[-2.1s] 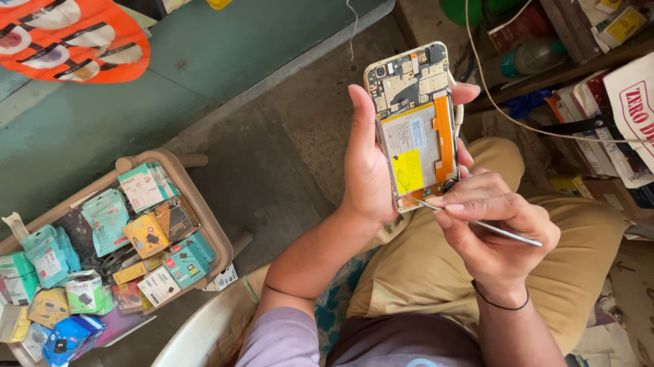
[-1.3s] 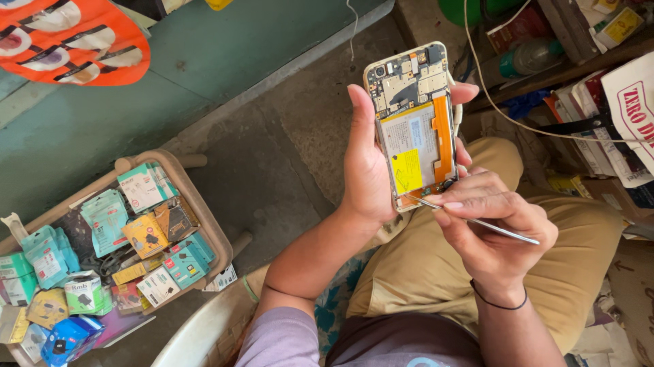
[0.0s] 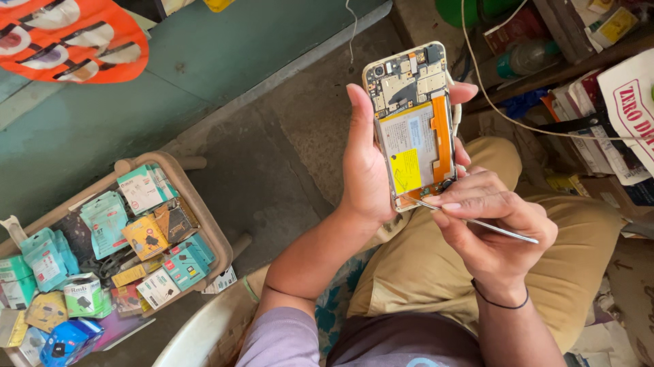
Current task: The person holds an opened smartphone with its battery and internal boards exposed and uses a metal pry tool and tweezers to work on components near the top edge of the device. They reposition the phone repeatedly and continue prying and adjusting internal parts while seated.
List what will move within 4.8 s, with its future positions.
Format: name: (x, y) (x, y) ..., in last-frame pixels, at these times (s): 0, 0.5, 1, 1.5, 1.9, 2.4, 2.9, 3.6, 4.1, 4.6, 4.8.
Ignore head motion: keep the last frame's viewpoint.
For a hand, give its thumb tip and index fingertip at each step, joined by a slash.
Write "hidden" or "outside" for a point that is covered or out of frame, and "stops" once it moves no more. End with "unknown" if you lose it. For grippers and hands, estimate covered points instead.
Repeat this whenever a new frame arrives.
opened smartphone with exposed battery: (411, 126) (408, 135) (408, 142) (424, 158) (438, 166) (468, 174) (499, 183) (548, 111) (466, 83) stops
curved metal tweezers: (474, 219) (472, 235) (474, 247) (484, 266) (493, 276) (520, 278) (548, 280) outside (599, 178) (536, 192) (541, 191)
left hand: (342, 88)/(448, 93) (337, 93)/(450, 99) (333, 98)/(450, 101) (350, 107)/(470, 120) (371, 113)/(486, 126) (409, 116)/(507, 115) (444, 124)/(548, 142) (484, 54)/(593, 56) (391, 39)/(504, 28) (393, 41)/(499, 30) (397, 43)/(501, 28)
right hand: (439, 208)/(454, 206) (434, 219)/(448, 221) (434, 227)/(448, 232) (444, 244)/(460, 251) (455, 252)/(469, 257) (476, 258)/(494, 257) (508, 262)/(529, 262) (621, 185)/(630, 167) (550, 155)/(574, 141) (504, 171)/(528, 166) (511, 167)/(533, 164)

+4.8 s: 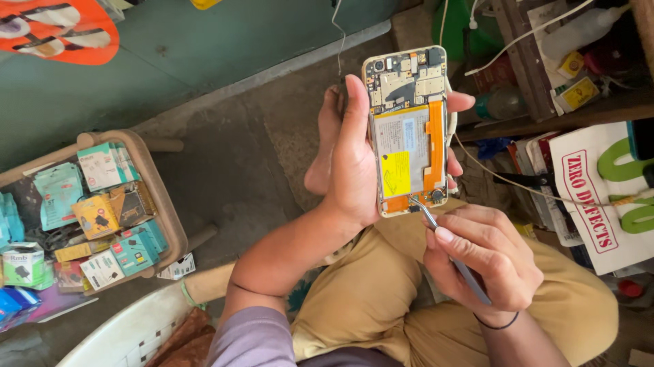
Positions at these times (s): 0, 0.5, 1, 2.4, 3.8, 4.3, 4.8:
curved metal tweezers: (452, 252) (451, 256) (449, 256) (453, 258) (457, 266) (446, 262) (446, 261)
left hand: (341, 81)/(442, 87) (340, 81)/(445, 92) (339, 81)/(440, 89) (342, 82)/(443, 88) (348, 86)/(448, 97) (352, 86)/(452, 101) (353, 85)/(452, 101)
right hand: (432, 221)/(447, 226) (429, 225)/(445, 229) (428, 228)/(444, 231) (433, 227)/(448, 233) (434, 238)/(448, 239) (421, 238)/(436, 235) (424, 236)/(436, 235)

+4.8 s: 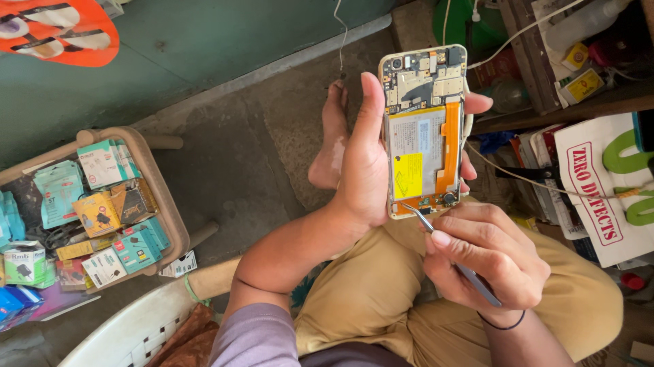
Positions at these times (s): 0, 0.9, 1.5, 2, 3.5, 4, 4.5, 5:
opened smartphone with exposed battery: (422, 131) (416, 129) (322, 97) (301, 98) (328, 122) stops
curved metal tweezers: (455, 254) (448, 251) (409, 165) (369, 67) (354, 73) (353, 73) (361, 71) (355, 78)
left hand: (359, 77)/(460, 92) (353, 73)/(459, 88) (266, 60)/(346, 52) (253, 69)/(325, 71) (290, 93)/(345, 105) (291, 92)/(345, 100) (290, 93)/(334, 84) (291, 94)/(339, 98)
right hand: (432, 229)/(444, 228) (424, 226)/(435, 225) (391, 160)/(400, 148) (352, 64)/(362, 52) (334, 77)/(337, 65) (334, 78)/(337, 67) (342, 76)/(348, 65) (333, 83)/(337, 77)

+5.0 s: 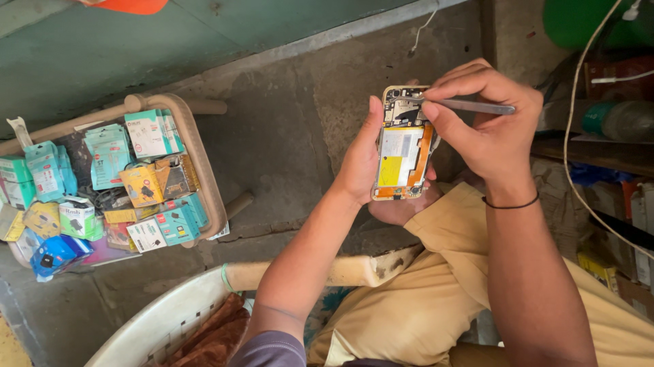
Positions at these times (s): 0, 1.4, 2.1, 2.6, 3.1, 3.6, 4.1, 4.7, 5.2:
opened smartphone with exposed battery: (405, 143) (401, 137) (399, 137) (391, 132) (394, 133) (396, 134) (396, 135) (393, 133) (389, 130)
curved metal tweezers: (461, 105) (467, 106) (470, 103) (428, 123) (435, 119) (428, 105) (429, 107) (419, 131) (434, 120)
left hand: (366, 103)/(425, 114) (356, 97)/(421, 118) (355, 96)/(425, 116) (344, 95)/(413, 104) (351, 96)/(410, 104) (355, 102)/(411, 102) (354, 101)/(411, 106) (352, 99)/(409, 114) (344, 100)/(404, 110)
right hand: (428, 106)/(437, 100) (431, 111)/(438, 103) (433, 105)/(441, 90) (403, 118)/(396, 114) (395, 116)/(400, 102) (395, 113)/(414, 109) (399, 113)/(412, 112) (408, 130)/(399, 122) (407, 120)/(419, 123)

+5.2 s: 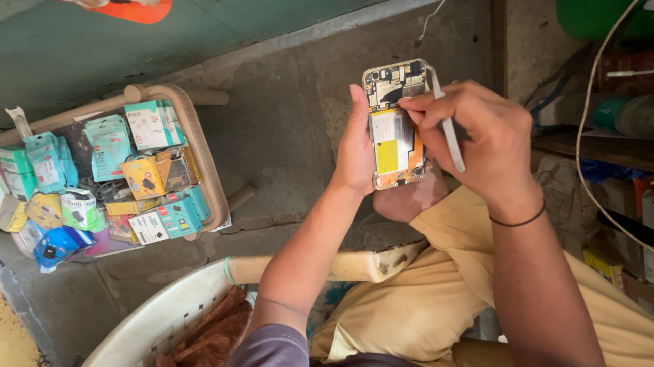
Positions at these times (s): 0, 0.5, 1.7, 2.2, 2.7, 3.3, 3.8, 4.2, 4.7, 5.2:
opened smartphone with exposed battery: (396, 124) (390, 123) (411, 122) (407, 123) stops
curved metal tweezers: (445, 115) (409, 126) (496, 82) (491, 82) (559, 68) (531, 88) (470, 127) (467, 130) (484, 103) (484, 109)
left hand: (350, 93)/(413, 104) (343, 91)/(410, 80) (399, 111)/(407, 95) (396, 106)/(405, 93) (377, 95)/(400, 96) (379, 100)/(393, 100) stops
right hand: (416, 115)/(429, 119) (396, 142)/(396, 130) (434, 92)/(486, 73) (430, 94)/(480, 76) (575, 66)/(532, 35) (488, 88)/(513, 83) (435, 98)/(451, 102) (438, 92)/(450, 97) (447, 89)/(465, 86) (450, 90)/(469, 89)

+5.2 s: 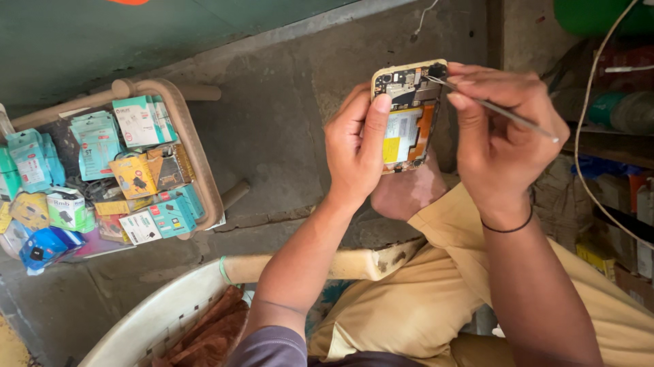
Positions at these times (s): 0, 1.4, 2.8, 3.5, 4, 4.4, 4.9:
opened smartphone with exposed battery: (406, 117) (406, 117) (406, 118) (405, 119) (399, 118) (401, 119) (458, 189)
curved metal tweezers: (490, 106) (468, 128) (457, 130) (454, 125) (457, 119) (478, 111) (637, 199)
left hand: (384, 98)/(394, 93) (383, 96)/(393, 93) (384, 99)/(393, 92) (383, 97)/(394, 97) (377, 93)/(388, 102) (377, 92)/(395, 100) (436, 145)/(461, 142)
right hand: (455, 87)/(475, 85) (450, 89)/(451, 95) (445, 92)/(439, 100) (445, 92)/(438, 96) (441, 89)/(442, 91) (450, 78)/(462, 83) (572, 163)/(611, 159)

